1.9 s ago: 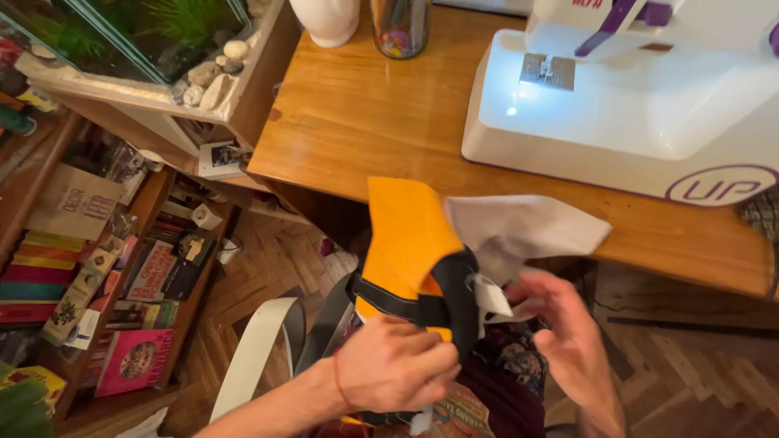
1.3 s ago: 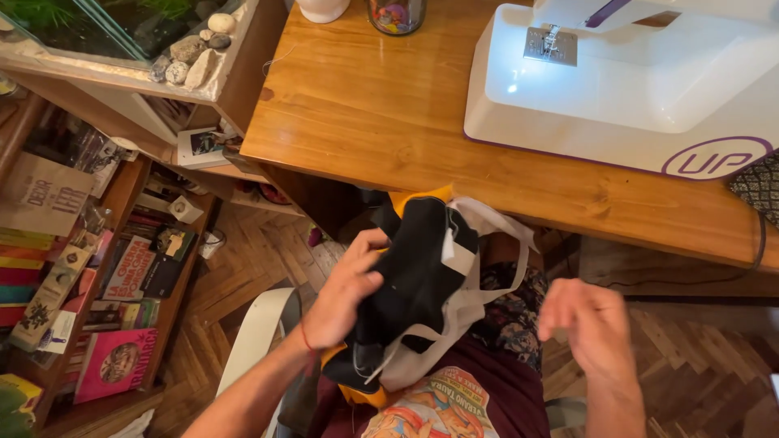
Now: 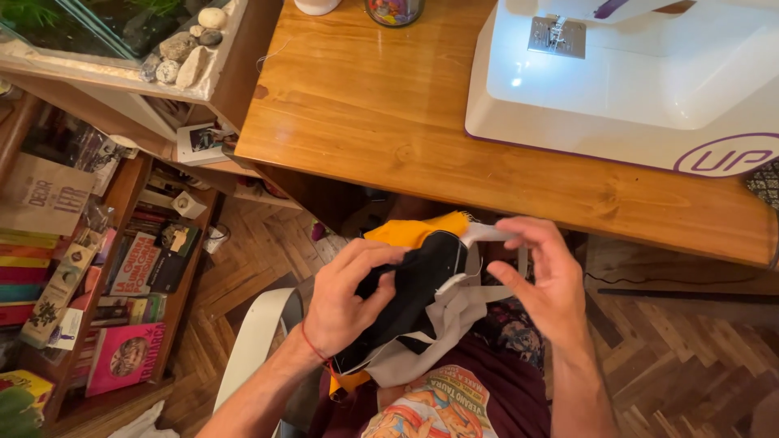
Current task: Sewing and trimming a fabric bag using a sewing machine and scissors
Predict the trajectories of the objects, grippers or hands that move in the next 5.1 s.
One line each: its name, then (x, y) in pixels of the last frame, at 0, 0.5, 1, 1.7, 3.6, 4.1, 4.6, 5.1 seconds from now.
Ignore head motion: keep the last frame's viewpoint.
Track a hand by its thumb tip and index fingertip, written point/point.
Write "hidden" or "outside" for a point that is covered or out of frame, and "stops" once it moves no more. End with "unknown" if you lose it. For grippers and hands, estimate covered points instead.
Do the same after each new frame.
black, white and yellow fabric bag: (414, 302) (414, 299) (415, 298) (416, 286) (467, 294) (475, 297) (469, 291) (463, 288)
black-handled scissors: hidden hidden hidden hidden hidden (613, 268) (534, 251) (587, 260)
left hand: (388, 270)/(402, 257) (389, 263)/(407, 256) (385, 261)/(404, 253) (453, 276)/(467, 251) (531, 241)/(517, 241) (525, 300)/(522, 291) (537, 290)/(525, 290) (430, 116)/(418, 122)
right hand: (489, 262)/(501, 226) (452, 259)/(440, 247) (514, 254)/(505, 261) (473, 291)/(470, 284) unknown

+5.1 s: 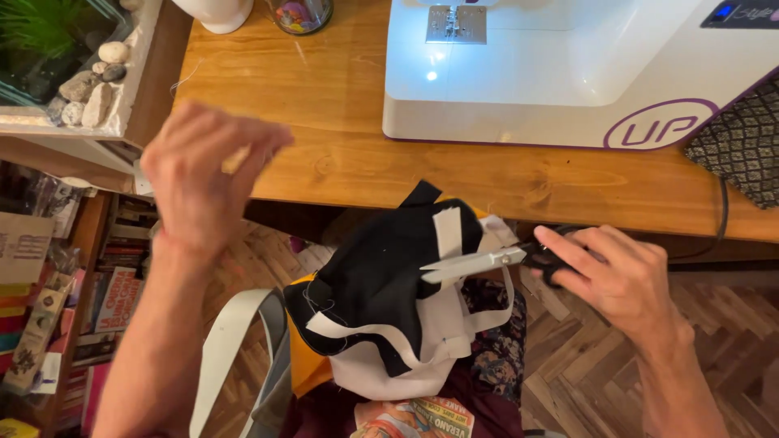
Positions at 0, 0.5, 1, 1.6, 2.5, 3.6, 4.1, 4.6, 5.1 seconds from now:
black, white and yellow fabric bag: (396, 298) (396, 298) (379, 298) (374, 286) (432, 310) (416, 325) (405, 333) (389, 340) (381, 346)
black-handled scissors: (514, 254) (603, 290) (496, 316) (329, 357) (540, 397) (530, 344) (507, 305) (463, 282) (414, 299)
left hand: (291, 133)/(281, 141) (208, 73)/(233, 13) (264, 293)/(270, 276) (303, 355)/(295, 332) (420, 373)/(418, 345) (387, 363)/(390, 351) (375, 359)/(375, 349) (342, 359)/(341, 349) (339, 346)/(339, 342)
right hand: (546, 264)/(542, 233) (597, 301)/(613, 261) unknown

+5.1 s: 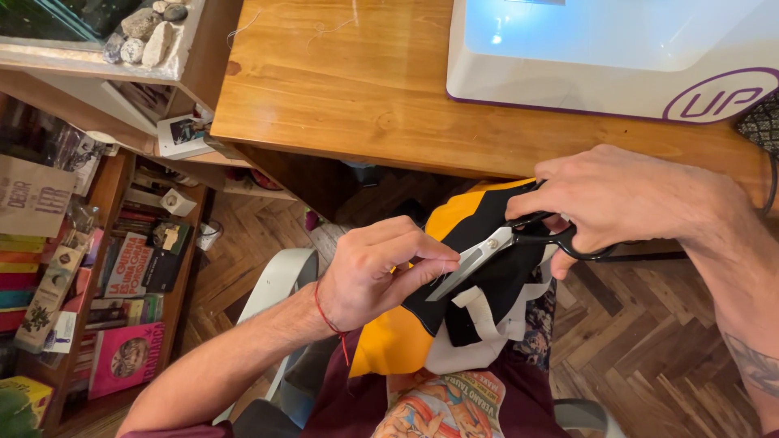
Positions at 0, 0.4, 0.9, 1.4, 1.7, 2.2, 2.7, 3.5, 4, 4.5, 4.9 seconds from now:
black, white and yellow fabric bag: (460, 286) (458, 274) (458, 274) (458, 274) (458, 274) (448, 267) (456, 255) (431, 259) (578, 214) (627, 292) outside
black-handled scissors: (499, 240) (511, 259) (592, 195) (452, 54) (357, 72) (348, 81) (358, 83) stops
left hand: (452, 265)/(450, 262) (436, 216)/(433, 211) outside (302, 44)/(273, 55) (416, 226)/(369, 220) (426, 261)/(448, 219) (416, 249)/(429, 211) (355, 254)/(366, 215) (368, 295)/(343, 305) (446, 409)/(470, 392) (684, 413)/(757, 81)
right hand: (554, 283)/(527, 228) (561, 297)/(530, 256) (598, 247)/(582, 228) (480, 133)/(483, 83) (393, 111)/(400, 91) (391, 113)/(367, 69) (521, 175)/(511, 151) (572, 236)/(564, 237) unknown

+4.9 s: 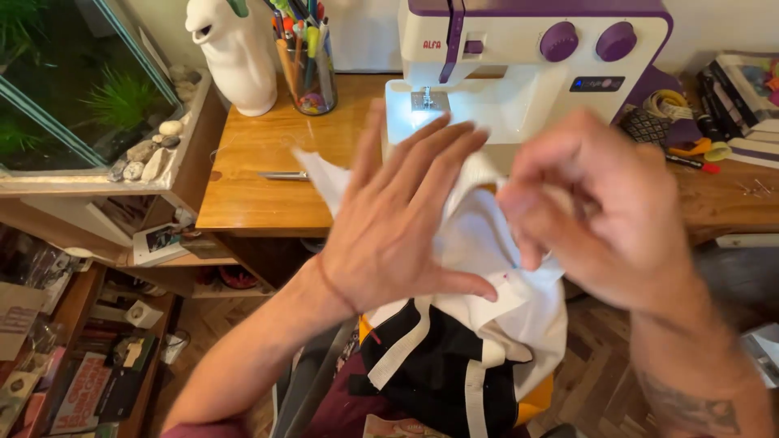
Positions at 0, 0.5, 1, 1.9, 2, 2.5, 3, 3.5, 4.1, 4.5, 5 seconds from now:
black, white and yellow fabric bag: (463, 310) (440, 293) (434, 280) (399, 282) (421, 259) (403, 193) (402, 193) (404, 170) (399, 168) (391, 159) (393, 168)
left hand: (511, 305)/(478, 132) (438, 256)/(394, 234) (375, 233)/(374, 222) (350, 231)/(344, 227) (350, 207)/(347, 197) (332, 144)/(316, 145) (332, 116)/(319, 118) (423, 122)/(414, 109) (424, 113)/(406, 106) (390, 117)/(384, 93) (348, 128)/(336, 118)
right hand: (517, 189)/(519, 195) (573, 293)/(485, 205) (529, 237)/(520, 220) (522, 236)/(521, 233) (551, 209)/(557, 199) (452, 119)/(465, 110) (452, 83)/(455, 85) (441, 55)/(441, 54) (438, 73)/(442, 65) (420, 120)/(418, 104) (420, 124)/(418, 104)

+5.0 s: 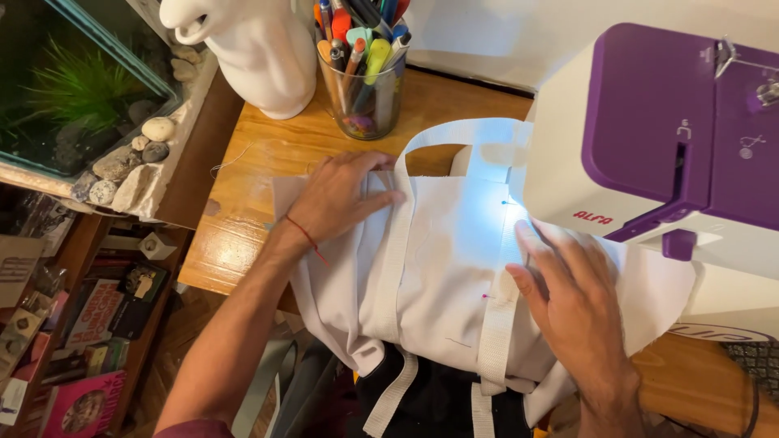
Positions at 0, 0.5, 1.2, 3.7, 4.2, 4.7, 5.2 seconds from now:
black, white and yellow fabric bag: (450, 292) (456, 281) (471, 305) (475, 306) (472, 309) (469, 310) (481, 321)
left hand: (402, 197)/(391, 163) (394, 141)/(375, 145) (522, 257)/(510, 221) (521, 254)/(510, 218) (523, 259)/(509, 221) (520, 260)/(498, 229) (521, 269)/(529, 215)
right hand: (513, 265)/(521, 227) (513, 262)/(522, 229) (511, 273)/(533, 238) unknown

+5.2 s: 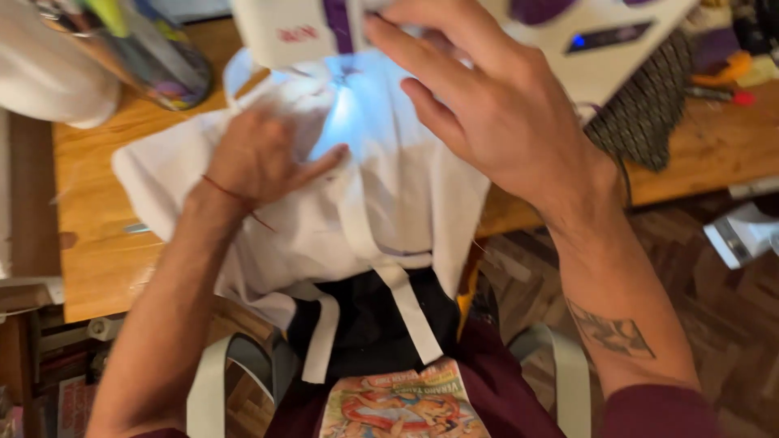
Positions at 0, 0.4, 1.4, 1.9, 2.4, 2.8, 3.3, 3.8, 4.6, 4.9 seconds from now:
black, white and yellow fabric bag: (341, 213) (354, 215) (300, 183) (299, 178) (298, 183) (307, 179) (311, 183) (323, 195) (324, 189) (323, 197)
left hand: (346, 147)/(332, 96) (343, 150)/(333, 96) (338, 133)/(305, 130) (337, 132)/(302, 130) (335, 131)/(308, 124) (335, 136)/(306, 128) (338, 138)/(298, 135) (341, 138)/(306, 117) (336, 131)/(318, 121) (336, 138)/(323, 105)

